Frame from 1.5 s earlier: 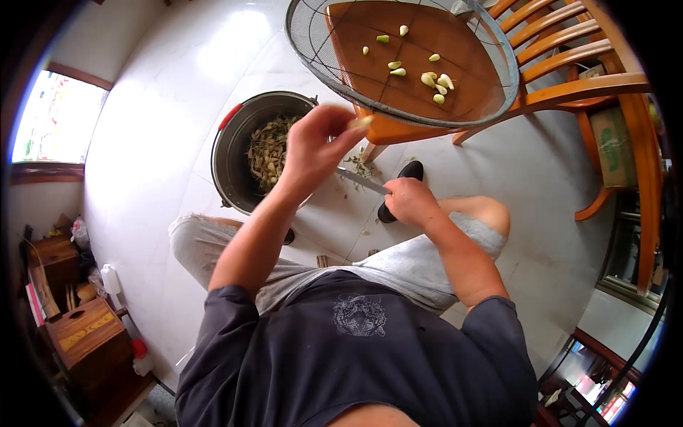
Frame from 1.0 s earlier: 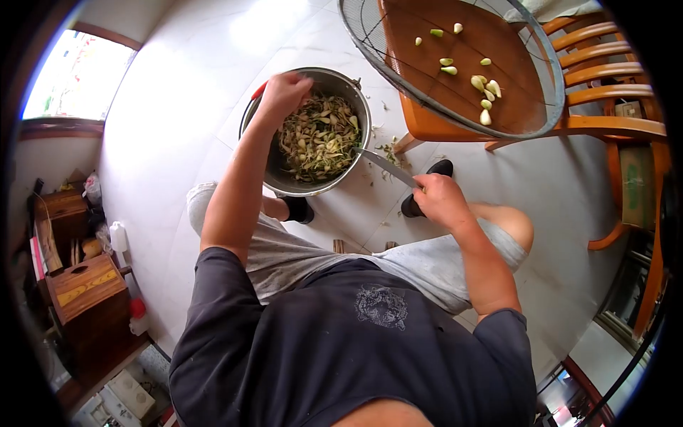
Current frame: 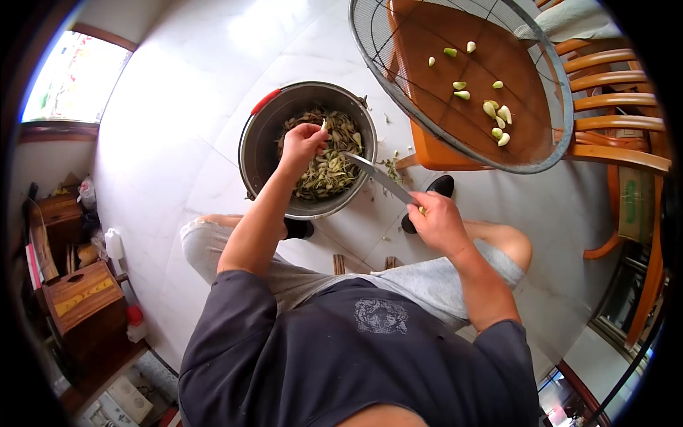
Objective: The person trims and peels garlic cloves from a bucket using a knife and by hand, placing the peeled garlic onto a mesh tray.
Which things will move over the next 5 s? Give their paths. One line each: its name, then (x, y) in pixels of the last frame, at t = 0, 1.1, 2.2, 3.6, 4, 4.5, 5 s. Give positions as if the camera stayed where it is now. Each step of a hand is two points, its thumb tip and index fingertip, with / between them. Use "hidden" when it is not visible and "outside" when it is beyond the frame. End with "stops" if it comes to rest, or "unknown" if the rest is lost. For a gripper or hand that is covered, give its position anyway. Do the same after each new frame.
cleaver with yellow handle: (382, 178) (383, 203) (380, 182) (410, 171) (410, 169) (407, 167) (371, 197)
small slim garlic clove: (323, 127) hidden hidden (389, 187) (388, 188) (382, 188) (387, 198)
left hand: (326, 131)/(327, 133) (388, 195)/(384, 184) (388, 193)/(382, 183) (388, 193)/(383, 184) (387, 193)/(386, 182) (385, 186)/(390, 172) (380, 183)/(385, 177)
right hand: (412, 206)/(409, 196) (427, 221)/(422, 207) (425, 216)/(420, 201) (431, 206)/(430, 197) (429, 209)/(428, 198) (428, 208)/(427, 196) (421, 216)/(414, 201)

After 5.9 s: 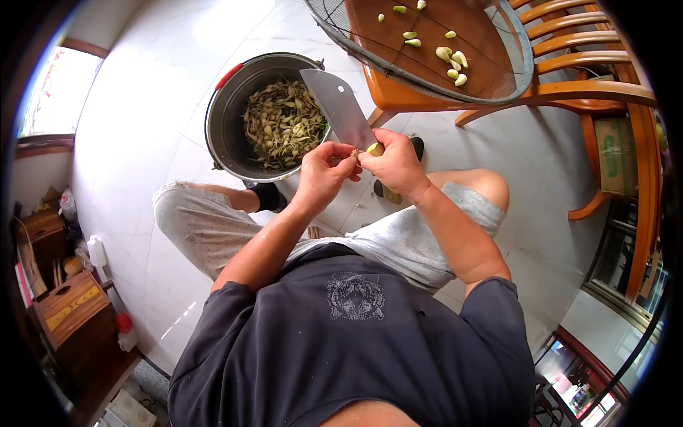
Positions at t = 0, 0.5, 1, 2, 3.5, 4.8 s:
cleaver with yellow handle: (344, 112) (319, 134) (316, 149) (344, 107) (347, 107) (355, 106)
left hand: (357, 155)/(355, 153) (338, 146)/(341, 144) (330, 135)/(336, 135) (358, 154)/(355, 150) (354, 151)/(352, 144) (351, 151)/(353, 144)
right hand: (358, 153)/(356, 143) (363, 161)/(363, 155) (363, 158)/(364, 152) (361, 150)/(362, 144) (363, 148)/(370, 141) (368, 147)/(375, 139)

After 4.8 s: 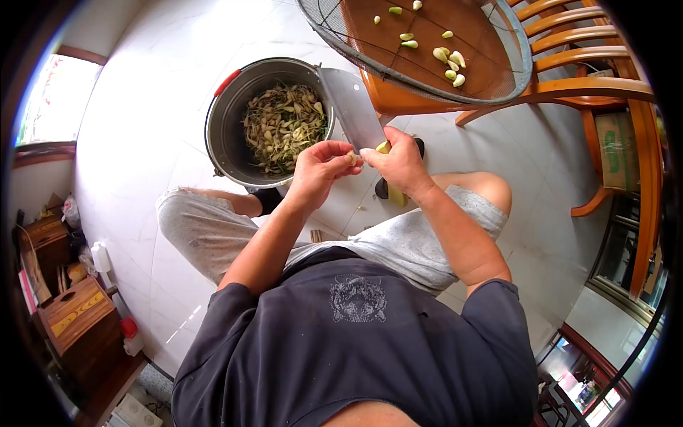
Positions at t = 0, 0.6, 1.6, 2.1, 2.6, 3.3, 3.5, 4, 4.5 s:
cleaver with yellow handle: (353, 111) (349, 116) (345, 119) (345, 120) (353, 117) (361, 151) (353, 147) (346, 134) (341, 115)
small slim garlic clove: (354, 158) (360, 160) (359, 161) (356, 163) (360, 159) (379, 97) (389, 84) (414, 54) (414, 54)
left hand: (351, 156)/(353, 149) (360, 164)/(360, 156) (353, 164)/(355, 159) (352, 167)/(353, 160) (352, 164)/(353, 156) (378, 97)/(374, 92) (420, 42)/(412, 34) (284, 111)/(286, 108) (289, 107)/(287, 102)
right hand: (367, 152)/(374, 143) (363, 158)/(366, 145) (363, 160)/(366, 150) (362, 159)/(364, 153) (364, 157)/(365, 151) (366, 166)/(374, 160) (377, 166)/(376, 161) (364, 161)/(378, 158) (362, 142)/(371, 143)

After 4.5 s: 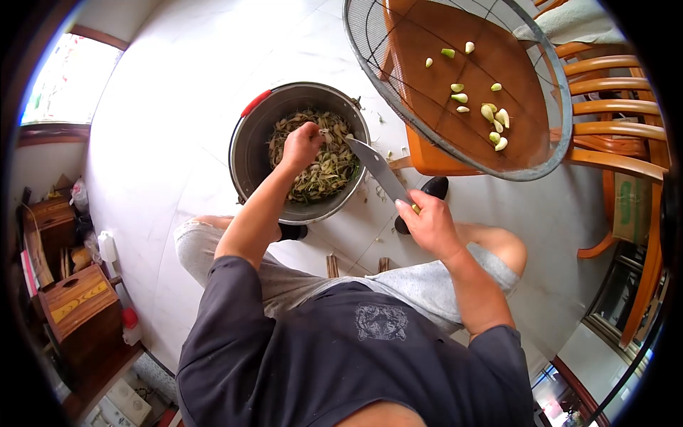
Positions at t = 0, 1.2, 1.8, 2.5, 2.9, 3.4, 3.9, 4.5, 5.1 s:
cleaver with yellow handle: (381, 172) (361, 211) (359, 208) (385, 174) (387, 177) (368, 187) (402, 199) (389, 202) (383, 194)
long pale green garlic clove: (320, 133) (372, 186) (369, 186) (365, 185) (364, 183) (373, 193) (373, 198) (479, 152) (479, 152)
left hand: (321, 139)/(319, 133) (374, 202)/(370, 192) (375, 205)/(372, 198) (364, 190)/(365, 181) (358, 186)/(355, 180) (371, 196)/(366, 193) (371, 203)/(366, 200) (456, 110)/(448, 88) (310, 137)/(312, 133)
right hand: (400, 206)/(408, 205) (406, 233)/(404, 226) (403, 232)/(402, 225) (415, 219)/(411, 209) (412, 217)/(411, 203) (406, 223)/(403, 211) (422, 226)/(423, 225) (417, 230)/(410, 216) (405, 222)/(410, 211)

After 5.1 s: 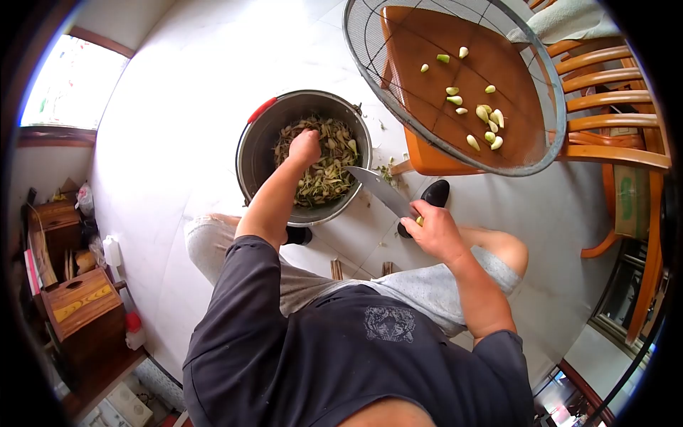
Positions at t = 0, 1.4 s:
cleaver with yellow handle: (384, 193) (364, 168)
left hand: (315, 143)/(317, 139) (350, 183)/(348, 180)
right hand: (406, 220)/(411, 210) (399, 207)/(394, 195)

